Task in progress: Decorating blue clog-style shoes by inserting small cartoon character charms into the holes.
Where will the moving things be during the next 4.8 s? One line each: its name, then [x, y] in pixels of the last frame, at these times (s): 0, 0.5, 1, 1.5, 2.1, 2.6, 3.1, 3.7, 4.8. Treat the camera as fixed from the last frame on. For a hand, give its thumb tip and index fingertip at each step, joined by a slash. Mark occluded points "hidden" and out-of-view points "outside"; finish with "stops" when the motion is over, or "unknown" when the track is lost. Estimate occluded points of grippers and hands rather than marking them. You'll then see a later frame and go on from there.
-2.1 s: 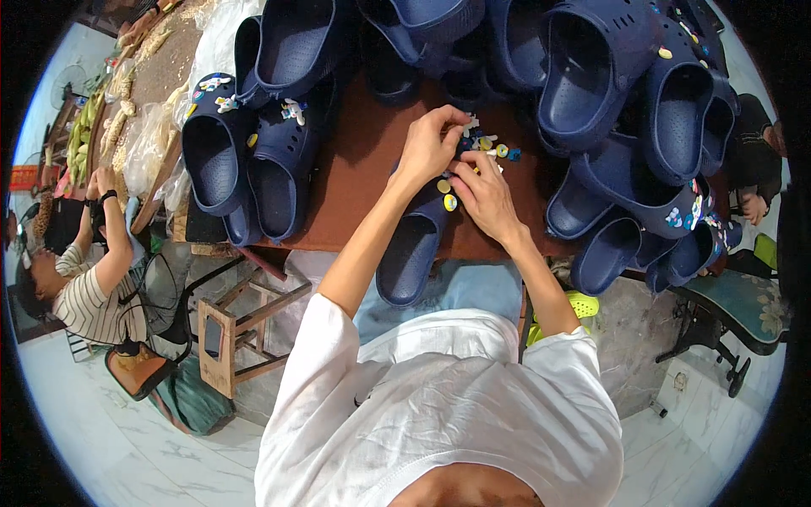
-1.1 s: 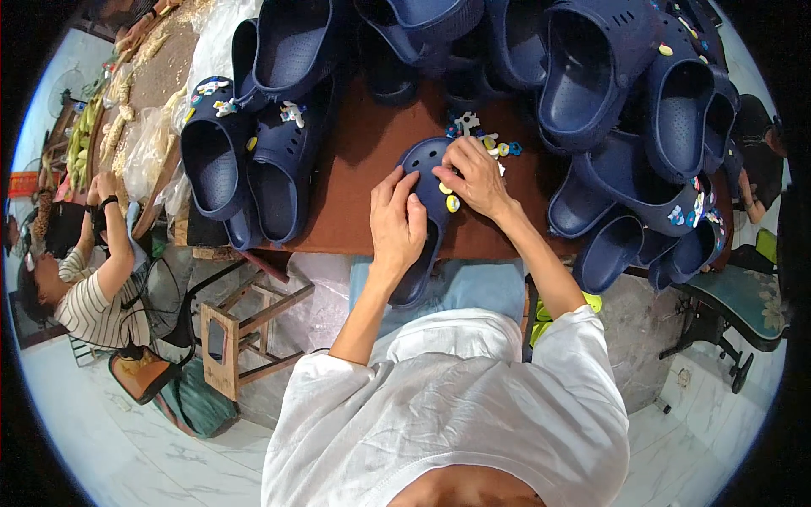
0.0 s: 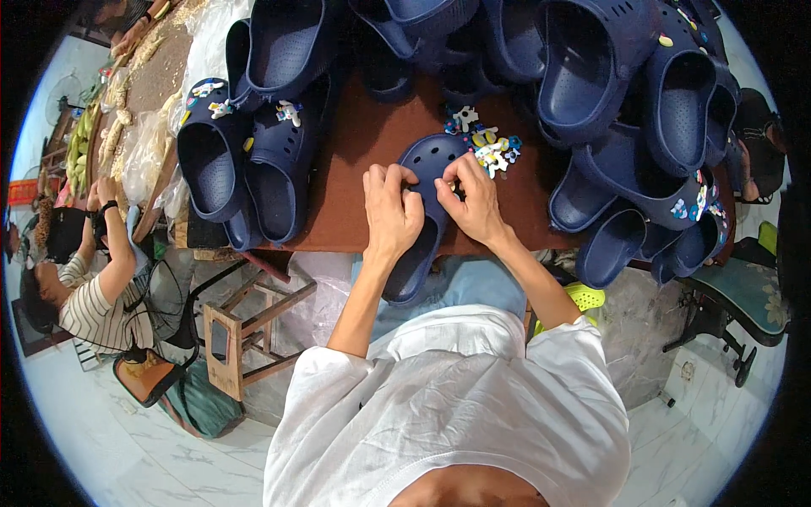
round yellow charm: [449, 185] [454, 188] [475, 157] hidden hidden hidden hidden hidden hidden
left hand: [406, 194]/[408, 177] [406, 193]/[413, 179] [402, 190]/[415, 179] [406, 190]/[413, 178] [399, 188]/[406, 181] [407, 194]/[398, 194] [407, 202]/[401, 190] [399, 205]/[405, 191] [393, 199]/[397, 193]
right hand: [438, 185]/[449, 179] [442, 184]/[454, 183] [478, 158]/[483, 163] [446, 185]/[463, 187] [461, 182]/[467, 179] [453, 186]/[467, 184] stops

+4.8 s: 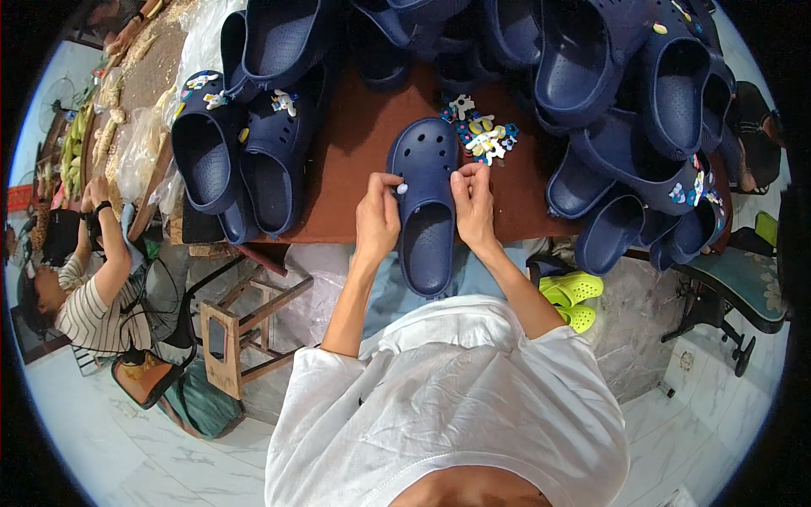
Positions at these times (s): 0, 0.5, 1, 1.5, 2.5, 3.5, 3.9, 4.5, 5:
round yellow charm: hidden [454, 178] [455, 181] [455, 182] [449, 195] [503, 150] [518, 176] stops
left hand: [391, 187]/[395, 181] [410, 130]/[413, 130] [481, 103]/[471, 101] [437, 138]/[435, 119] [439, 215]/[427, 175] [418, 221]/[393, 178] [392, 192]/[392, 180] [398, 184]/[382, 192] [389, 161]/[383, 165]
right hand: [454, 175]/[463, 173] [454, 180]/[462, 176] [471, 197]/[473, 192] [458, 191]/[456, 170] [453, 205]/[440, 183] [498, 157]/[506, 141] [421, 202]/[428, 181] [411, 212]/[423, 182] [415, 225]/[431, 184]

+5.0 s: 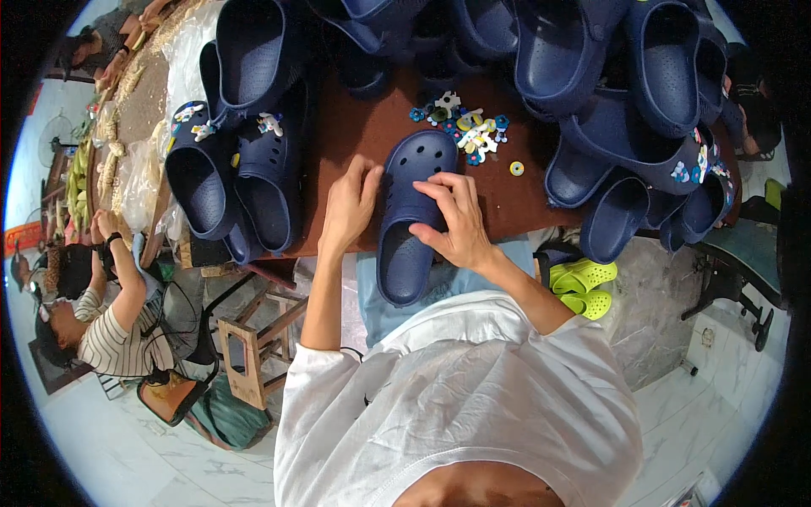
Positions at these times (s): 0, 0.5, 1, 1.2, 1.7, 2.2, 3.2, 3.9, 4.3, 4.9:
navy clog with small round charms: [412, 210] [412, 211] [412, 211] [409, 205] [373, 215] [349, 199] [351, 186] [335, 182] [354, 175] [438, 214]
left hand: [379, 169]/[375, 173] [486, 134]/[482, 120] [408, 206]/[388, 163] [387, 224]/[369, 191] [348, 241]/[333, 213] [322, 212]/[308, 191] [381, 229]/[357, 200] [353, 208]/[338, 188] [366, 199]/[350, 184] [433, 266]/[428, 264]
right hand: [410, 231]/[422, 188] [472, 216]/[491, 182] [461, 170]/[493, 142] [444, 209]/[475, 173] [401, 281]/[414, 243] [380, 264]/[388, 225] [530, 241]/[524, 232] [546, 209]/[540, 200] [549, 209]/[529, 192] [508, 237]/[499, 227]

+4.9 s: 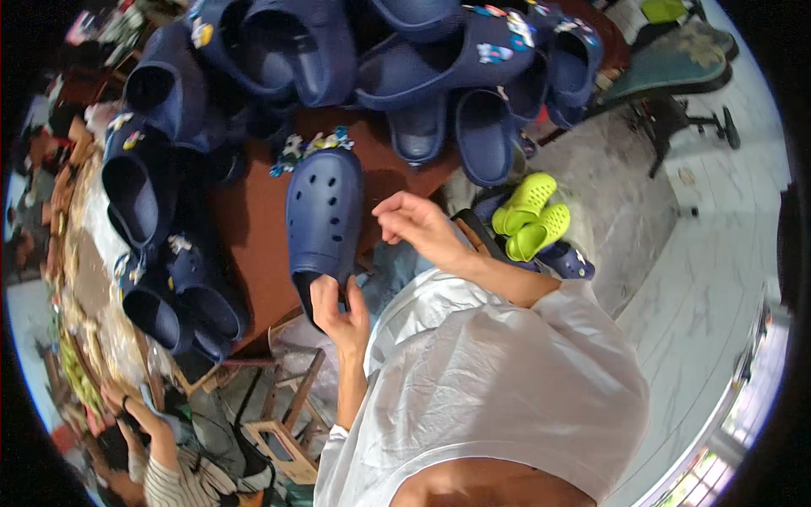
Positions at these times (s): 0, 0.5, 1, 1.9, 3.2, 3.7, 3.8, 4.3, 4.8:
navy clog with small round charms: [324, 234] [265, 252] [244, 257] [240, 268] stops
navy clog with white puppy and blue flower charms: [446, 63] [446, 63] [446, 63] [475, 49] [483, 112] [487, 110] [488, 112] [500, 139] [342, 263]
navy clog with heel strap: [300, 38] [300, 38] [300, 38] [304, 5] [322, 37] [344, 65] [350, 65] [342, 72] [345, 70]
left hand: [347, 278]/[340, 278] [292, 275]/[280, 272] [262, 264]/[238, 262] [400, 68]/[390, 14] [386, 76]/[381, 30] [394, 118]/[388, 69] [398, 124]/[393, 75] [383, 187]/[370, 152] [359, 304]/[313, 276]
right hand: [383, 217]/[374, 214] [435, 198]/[434, 185] [487, 122]/[510, 98] [446, 69]/[516, 64] [490, 148]/[546, 118] [492, 143]/[549, 116] [493, 143]/[551, 118] [520, 170]/[562, 137] [397, 274]/[383, 212]

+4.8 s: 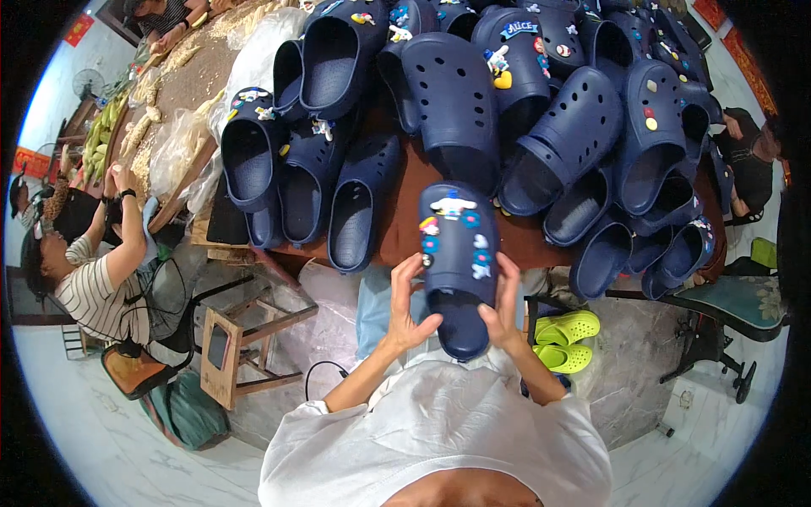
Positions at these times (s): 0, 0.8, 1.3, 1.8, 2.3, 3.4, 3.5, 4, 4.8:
navy clog with small round charms: [361, 200] [361, 200] [361, 200] [361, 200] [361, 200] [364, 189] [380, 202] [377, 197] [388, 190]
navy clog with white puppy and blue flower charms: [459, 266] [418, 238] [421, 236] [421, 244] stops
plain navy clog: [454, 112] [454, 113] [453, 122] [465, 172] [511, 210] [480, 196] [459, 199] [441, 214] [435, 278]
left hand: [440, 306]/[419, 256] [392, 243]/[389, 221] [392, 242]/[393, 220] [391, 230]/[386, 203] [368, 201]/[351, 190] [375, 201]/[372, 187] [393, 213]/[387, 199] [419, 221]/[395, 203] [418, 245]/[421, 222]
right hand: [482, 306]/[501, 254] [481, 166]/[504, 132] [496, 162]/[505, 123] [497, 222]/[515, 184] [518, 253]/[535, 227] [509, 243]/[521, 215] [495, 239]/[509, 211] [475, 245]/[492, 215] [454, 222]/[421, 207]

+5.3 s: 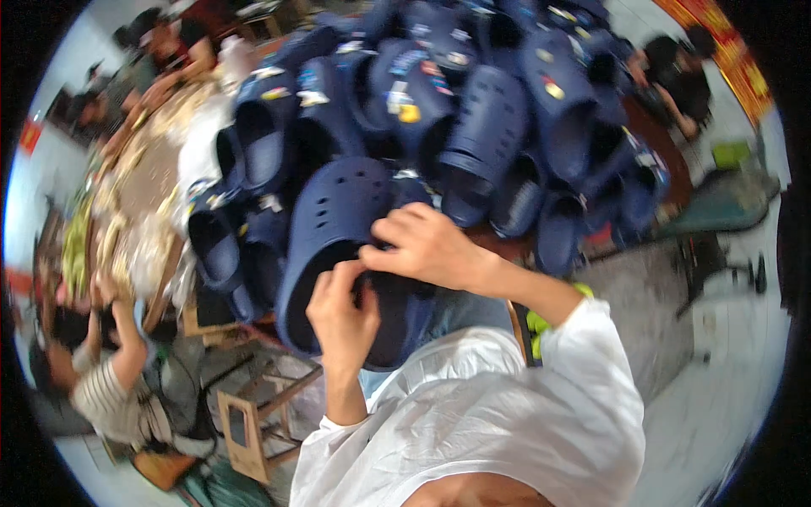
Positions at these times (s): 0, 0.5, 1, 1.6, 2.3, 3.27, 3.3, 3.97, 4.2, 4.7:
navy clog with small round charms: [332, 247] [472, 237] [646, 220] [602, 333] [577, 316] [576, 312] [576, 312] hidden hidden hidden
navy clog with white puppy and blue flower charms: [377, 278] [377, 278] [391, 270] [385, 268] [371, 264] [380, 260] [379, 261] [378, 270] stops
plain navy clog: [403, 285] [547, 328] [608, 307] [574, 346] [550, 331] [549, 323] [549, 323] hidden hidden hidden
left hand: [362, 287]/[360, 270] [448, 384]/[452, 386] [407, 255]/[415, 240] [379, 263]/[385, 249] [354, 282]/[356, 266] [362, 262]/[358, 250] [361, 255]/[355, 241] [370, 227]/[358, 201] [366, 218]/[359, 196] [363, 215]/[351, 203]
right hand: [386, 260]/[375, 254] [500, 262]/[503, 258] [639, 276]/[653, 273] [599, 335]/[605, 332] [563, 332]/[572, 324] [472, 285]/[470, 279] [462, 277]/[459, 271] [387, 221]/[380, 203] [384, 218]/[375, 192] [374, 212]/[370, 194]

